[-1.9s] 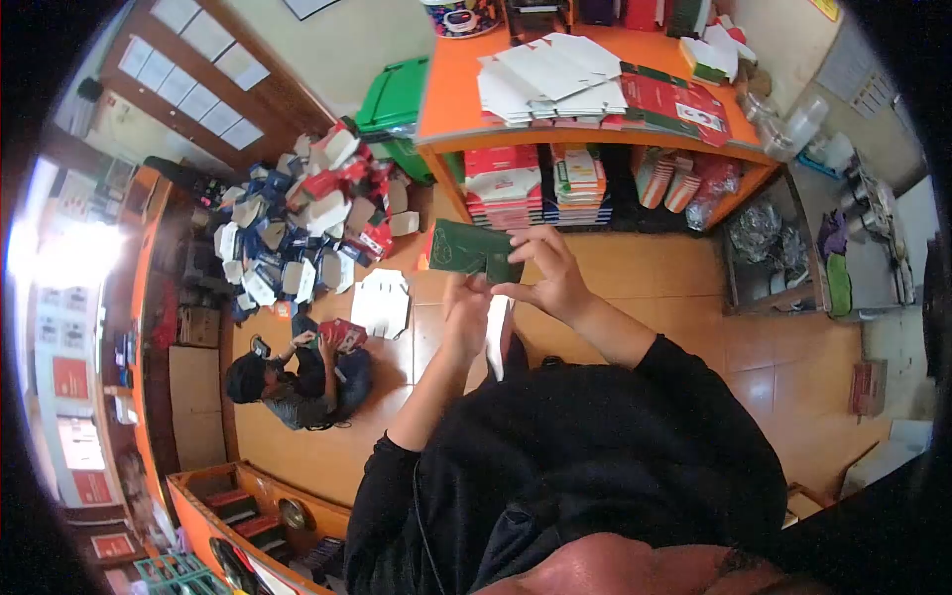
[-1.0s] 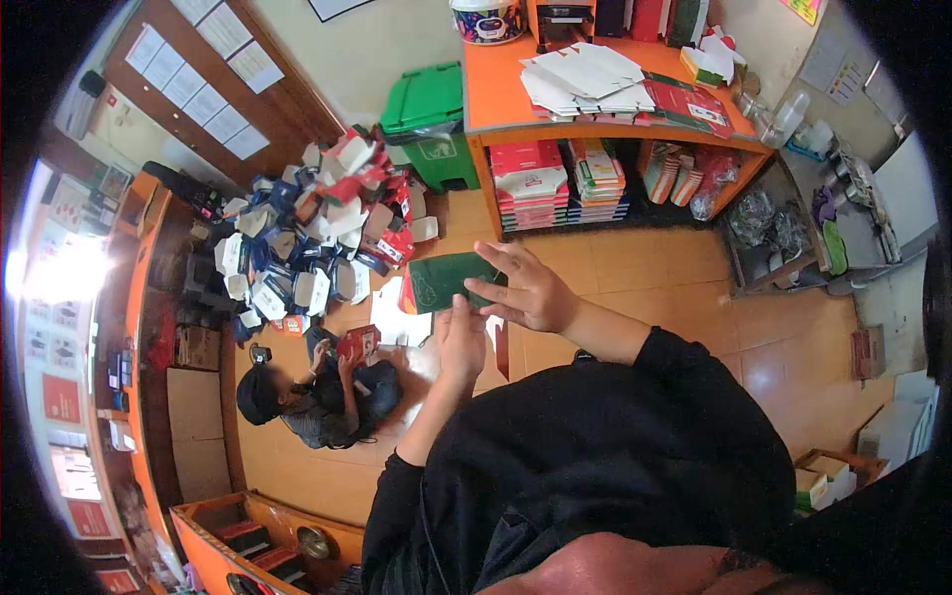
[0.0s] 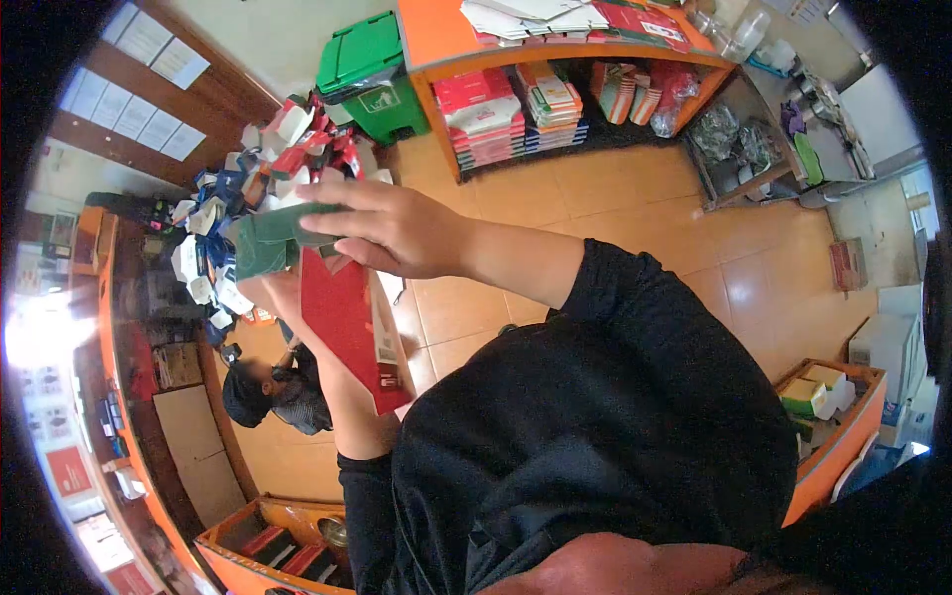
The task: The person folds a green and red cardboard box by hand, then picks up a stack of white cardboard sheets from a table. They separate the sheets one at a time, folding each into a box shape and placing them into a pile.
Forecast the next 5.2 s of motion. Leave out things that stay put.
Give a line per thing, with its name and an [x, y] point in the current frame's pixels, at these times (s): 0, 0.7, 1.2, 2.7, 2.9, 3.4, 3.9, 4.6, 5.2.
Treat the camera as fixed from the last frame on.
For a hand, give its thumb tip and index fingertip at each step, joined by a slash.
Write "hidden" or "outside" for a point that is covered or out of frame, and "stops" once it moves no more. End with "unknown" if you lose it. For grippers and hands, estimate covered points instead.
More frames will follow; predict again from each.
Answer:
green and red cardboard box: [320, 283] [416, 267] [509, 291] [480, 289] [477, 283] [450, 151] [489, 49] [325, 54] [308, 11]
left hand: [299, 255]/[286, 234] [342, 290]/[349, 249] [392, 330]/[377, 302] [452, 290]/[463, 291] [448, 283]/[459, 275] [458, 190]/[454, 184] [498, 95]/[490, 87] [306, 104]/[299, 100] [380, 59]/[375, 47]
right hand: [344, 255]/[310, 226] [408, 280]/[370, 216] [463, 296]/[454, 267] [476, 282]/[473, 264] [473, 294]/[457, 269] [483, 187]/[475, 133] [510, 91]/[496, 69] [513, 46]/[504, 16] [513, 14]/[515, 12]

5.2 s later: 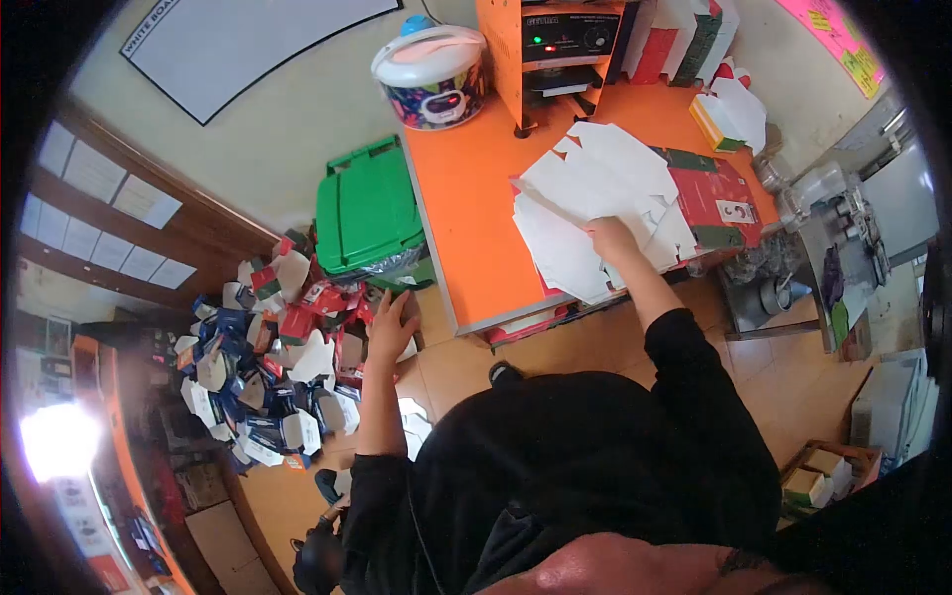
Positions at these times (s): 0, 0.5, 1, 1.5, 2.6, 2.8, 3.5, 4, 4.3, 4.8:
green and red cardboard box: [595, 190] [577, 224] [655, 279] [717, 397] outside outside [823, 506] [805, 497] [794, 504] [733, 506]
left hand: [416, 322]/[404, 293] [571, 312]/[570, 259] [646, 322]/[655, 307] [689, 387]/[689, 388] outside outside [813, 507]/[824, 484] [810, 490]/[819, 471] [798, 497]/[804, 485] [730, 517]/[724, 495]
right hand: [587, 235]/[588, 227] [604, 226]/[610, 226] [719, 280]/[724, 276] [730, 395]/[737, 382] outside outside [829, 539]/[836, 517] [818, 508]/[827, 499] [808, 512]/[826, 510] [757, 514]/[769, 505]

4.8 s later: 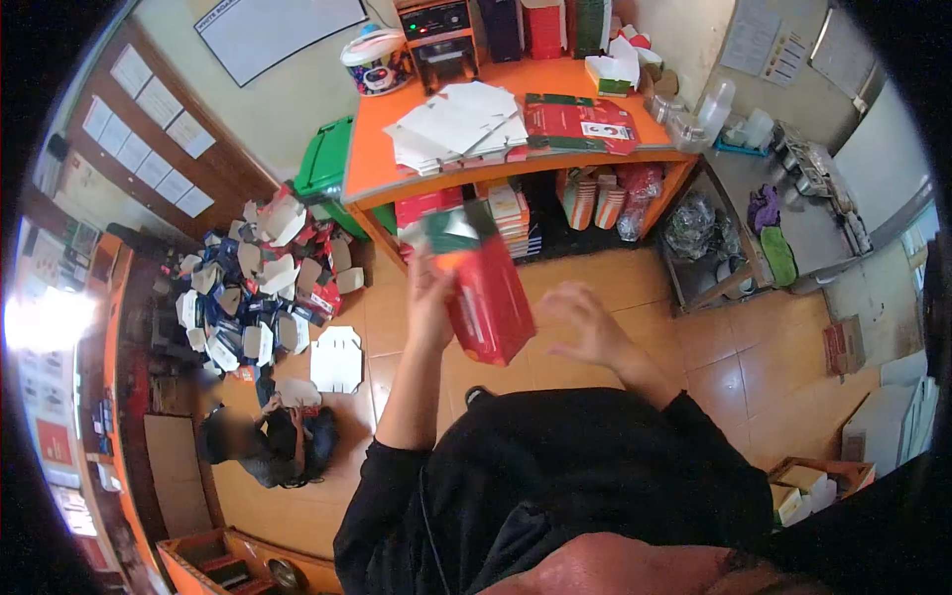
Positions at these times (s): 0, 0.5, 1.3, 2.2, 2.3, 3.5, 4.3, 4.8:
green and red cardboard box: [476, 283] [591, 338] [576, 345] [573, 350] [561, 332] [351, 303] [261, 156] hidden
green and red cardboard box: [451, 122] [451, 122] [451, 122] [451, 122] [451, 122] [451, 122] [441, 127] [357, 137]
left hand: [456, 278]/[449, 251] [600, 359]/[599, 330] [571, 336]/[569, 344] [569, 332]/[578, 339] [556, 323]/[566, 325] [350, 307]/[349, 296] [323, 209]/[311, 192] [331, 151]/[303, 132]
right hand: [553, 344]/[547, 306] [598, 341]/[599, 339] [605, 328]/[604, 318] [584, 341]/[582, 323] [577, 339]/[570, 316] [361, 315]/[340, 294] [418, 145]/[412, 131] [396, 93]/[388, 92]

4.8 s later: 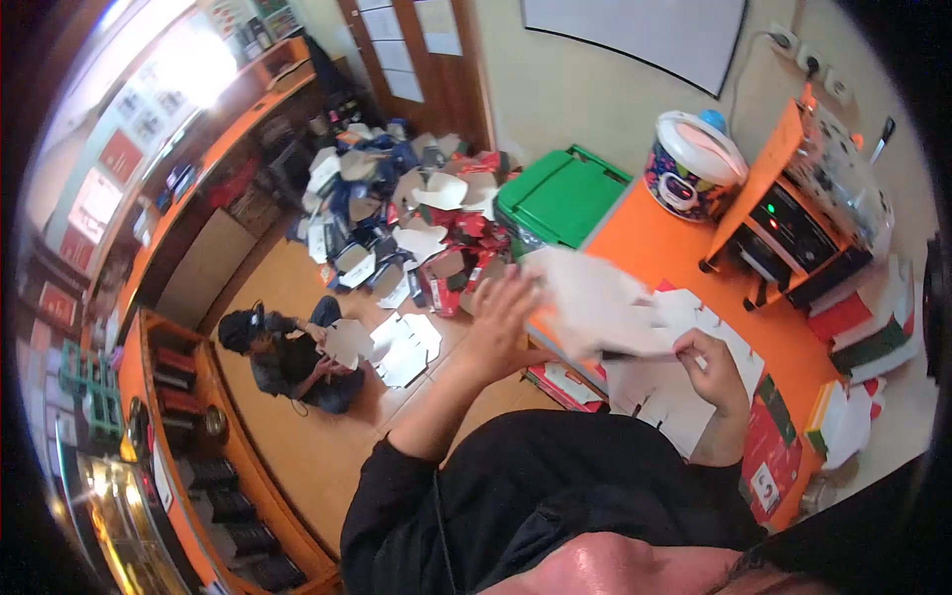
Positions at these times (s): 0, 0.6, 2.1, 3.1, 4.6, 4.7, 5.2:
green and red cardboard box: [598, 305] [471, 441] [261, 537] [338, 541] [350, 546] [349, 553] [338, 532]
left hand: [547, 349]/[538, 292] [461, 424]/[477, 433] [270, 538]/[244, 522] [330, 544]/[315, 527] [333, 541]/[344, 535] [331, 540]/[343, 535] [319, 519]/[329, 511]
right hand: [685, 355]/[681, 345] [460, 438]/[461, 425] [282, 540]/[260, 541] [313, 534]/[322, 529] [335, 550]/[327, 537] [335, 555]/[320, 539] [324, 526]/[315, 523]

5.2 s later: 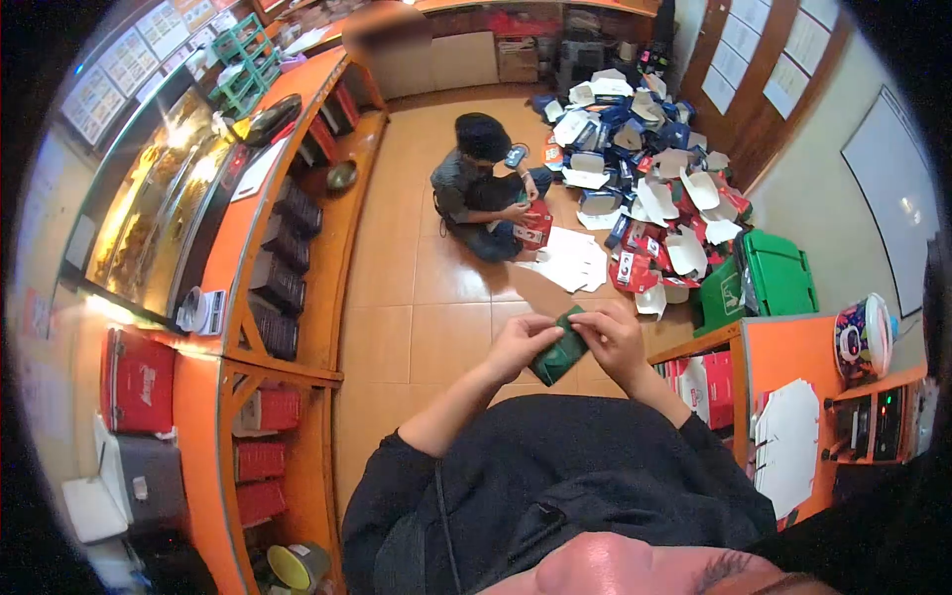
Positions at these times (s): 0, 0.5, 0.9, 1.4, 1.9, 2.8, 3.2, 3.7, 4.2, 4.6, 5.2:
green and red cardboard box: [558, 350] [539, 304] [512, 324] [574, 301] [696, 150] hidden hidden hidden hidden hidden hidden
stack of white cardboard sheets: [787, 446] [787, 446] [787, 446] [787, 446] [787, 446] [787, 446] [787, 446] [787, 446] [787, 446] [814, 461] [743, 479]
left hand: [552, 322]/[561, 324] [548, 306]/[546, 287] [555, 324]/[563, 327] [555, 375]/[558, 354] [533, 368]/[535, 339] [689, 334]/[697, 321] [763, 334]/[766, 320] [808, 376]/[810, 365] [802, 393]/[812, 381] [798, 412]/[821, 391] [820, 427]/[826, 432]
right hand: [581, 333]/[579, 322] [573, 349]/[583, 299] [552, 324]/[552, 286] [618, 288]/[608, 238] [694, 249]/[729, 220] [758, 428]/[780, 420] [805, 466]/[824, 467] [765, 545]/[786, 546] [780, 529]/[796, 535] [802, 482]/[812, 481] [808, 528]/[812, 536]

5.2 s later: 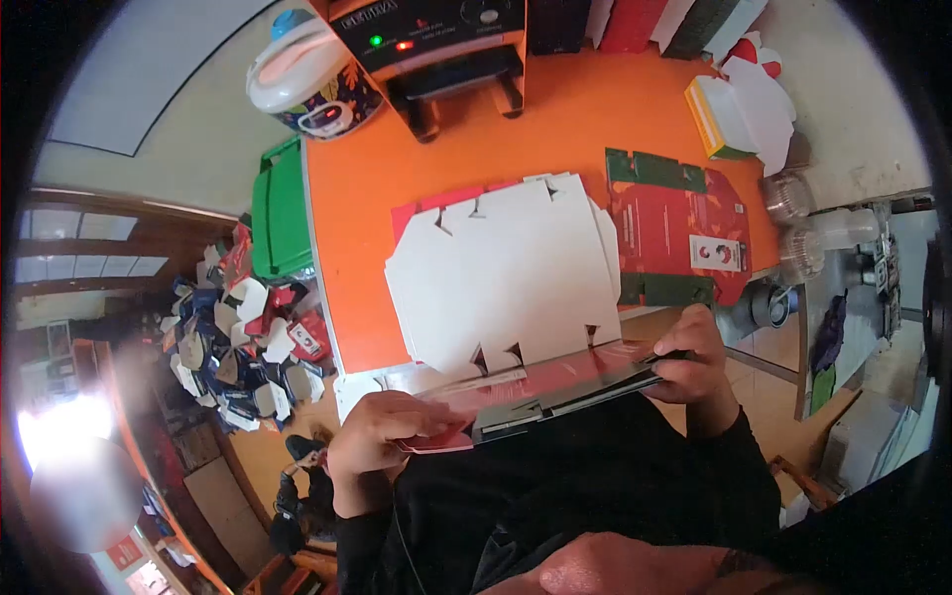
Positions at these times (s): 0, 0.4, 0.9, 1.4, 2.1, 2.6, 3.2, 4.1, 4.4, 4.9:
stack of white cardboard sheets: [535, 393] [540, 412] [488, 274] [499, 274] [492, 293] [494, 311] [503, 287] [505, 297] [507, 296] [528, 297]
left hand: [428, 448]/[434, 433] [433, 472]/[430, 467] [398, 275]/[385, 240] [426, 240]/[403, 199] [409, 311]/[405, 288] [417, 322]/[406, 295] [452, 231]/[442, 221] [483, 296]/[450, 244] [469, 242]/[459, 214] [494, 276]/[488, 245]
right hand: [638, 381]/[660, 371] [665, 388]/[658, 393] [573, 210]/[577, 183] [518, 215]/[511, 180] [547, 250]/[533, 218] [554, 280]/[549, 241] [521, 238]/[505, 194] [531, 268]/[527, 242] [534, 232]/[523, 224] [593, 253]/[594, 233]

